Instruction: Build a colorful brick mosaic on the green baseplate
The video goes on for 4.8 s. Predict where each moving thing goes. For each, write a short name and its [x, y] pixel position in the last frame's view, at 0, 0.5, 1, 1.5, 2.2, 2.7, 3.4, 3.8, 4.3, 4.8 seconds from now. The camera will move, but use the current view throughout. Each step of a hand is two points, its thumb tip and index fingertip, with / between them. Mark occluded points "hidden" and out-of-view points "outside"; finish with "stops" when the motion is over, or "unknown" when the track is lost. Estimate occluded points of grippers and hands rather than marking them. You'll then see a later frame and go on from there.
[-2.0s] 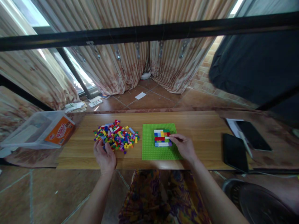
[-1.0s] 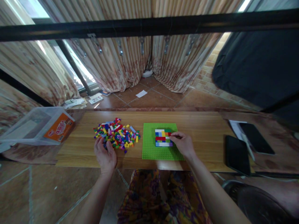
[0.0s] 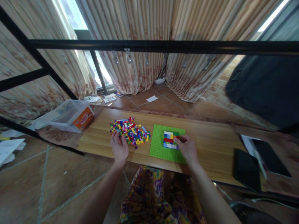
white brick: hidden hidden hidden hidden hidden [162, 142] [178, 151] [179, 143] [176, 141] [176, 141]
left hand: [123, 136]/[120, 132] [120, 138]/[119, 133] [117, 134]/[118, 129] [125, 127]/[126, 125] [125, 127]/[126, 127] [161, 144]/[159, 143] [178, 152]/[176, 153] [172, 146]/[171, 146] [173, 151]/[175, 141] [173, 150]/[175, 141]
right hand: [175, 138]/[179, 137] [182, 138]/[182, 137] [194, 152]/[194, 152] [193, 152]/[193, 152] [192, 152]/[191, 151] [193, 150]/[190, 149] [185, 155]/[179, 150] [184, 145]/[180, 145] [180, 141]/[178, 143] [178, 139]/[178, 142]

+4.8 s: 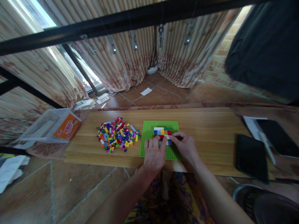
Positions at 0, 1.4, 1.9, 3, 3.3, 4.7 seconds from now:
left hand: [165, 148]/[166, 137] [99, 151]/[97, 145] [102, 139]/[103, 137] [155, 141]/[156, 141] [155, 139]/[158, 140] [160, 138]/[157, 141]
right hand: [170, 135]/[171, 137] [178, 143]/[178, 140] [178, 143]/[179, 140] [180, 141]/[177, 141] stops

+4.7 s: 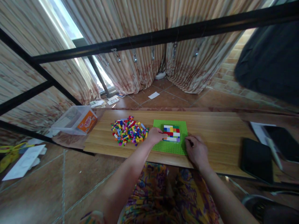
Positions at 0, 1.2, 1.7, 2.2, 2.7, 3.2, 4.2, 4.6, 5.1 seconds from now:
small lime green brick: hidden hidden hidden hidden hidden hidden [156, 142] [169, 143] [170, 137]
left hand: [168, 136]/[165, 138] [123, 147]/[120, 145] [125, 142]/[123, 137] [120, 132]/[120, 132] [123, 131]/[125, 130] [121, 130]/[124, 128] [154, 141]/[153, 141] [169, 144]/[166, 144] [164, 142]/[164, 137]
right hand: [187, 140]/[184, 139] [187, 142]/[186, 141] [187, 142]/[186, 141] [186, 141]/[186, 140] [186, 141]/[185, 140] [187, 140]/[185, 140] [190, 139]/[187, 138] [169, 147]/[168, 141] [171, 140]/[170, 137]

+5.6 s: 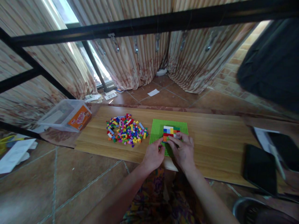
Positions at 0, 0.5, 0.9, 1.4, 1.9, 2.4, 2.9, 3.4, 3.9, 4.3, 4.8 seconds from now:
dark blue brick: hidden hidden hidden hidden hidden hidden hidden hidden hidden [115, 120] [164, 149]
left hand: [164, 147]/[165, 139] [163, 148]/[164, 138] [162, 152]/[165, 136] [163, 150]/[168, 138] [133, 153]/[134, 141] [114, 146]/[112, 140] [125, 144]/[126, 137] [126, 146]/[127, 140] [117, 123]/[115, 116] [117, 121]/[118, 117] [162, 150]/[164, 149]
right hand: [169, 140]/[168, 137] [171, 144]/[166, 138] [186, 155]/[184, 146] [185, 158]/[184, 151] [186, 158]/[185, 151] [132, 159]/[128, 157] [136, 145]/[133, 142] [132, 146]/[129, 145] [142, 155]/[139, 154] [149, 160]/[144, 158] [166, 152]/[163, 146]

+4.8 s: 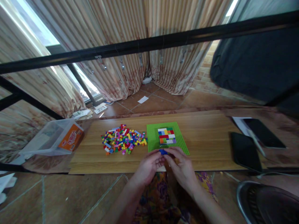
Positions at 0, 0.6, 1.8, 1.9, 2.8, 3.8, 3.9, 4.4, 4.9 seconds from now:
dark blue brick: [163, 152] [171, 139] [169, 139] stops
small purple brick: hidden hidden hidden hidden hidden hidden hidden [128, 140] [179, 146]
left hand: [162, 154]/[164, 153] [161, 145]/[162, 137] [166, 148]/[168, 138] [166, 148]/[168, 138] [106, 157]/[102, 150] [95, 150]/[94, 146] stops
right hand: [166, 155]/[162, 150] [173, 140]/[170, 138] unknown

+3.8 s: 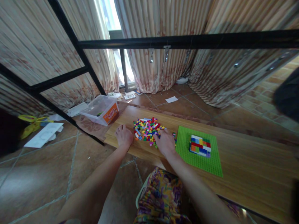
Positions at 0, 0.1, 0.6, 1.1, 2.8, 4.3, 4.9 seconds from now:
small purple brick: hidden hidden [161, 134] [217, 162] hidden [207, 152] [207, 152]
right hand: [156, 135]/[157, 134] [155, 134]/[156, 134] [161, 135]/[160, 135] [223, 163]/[219, 160] unknown

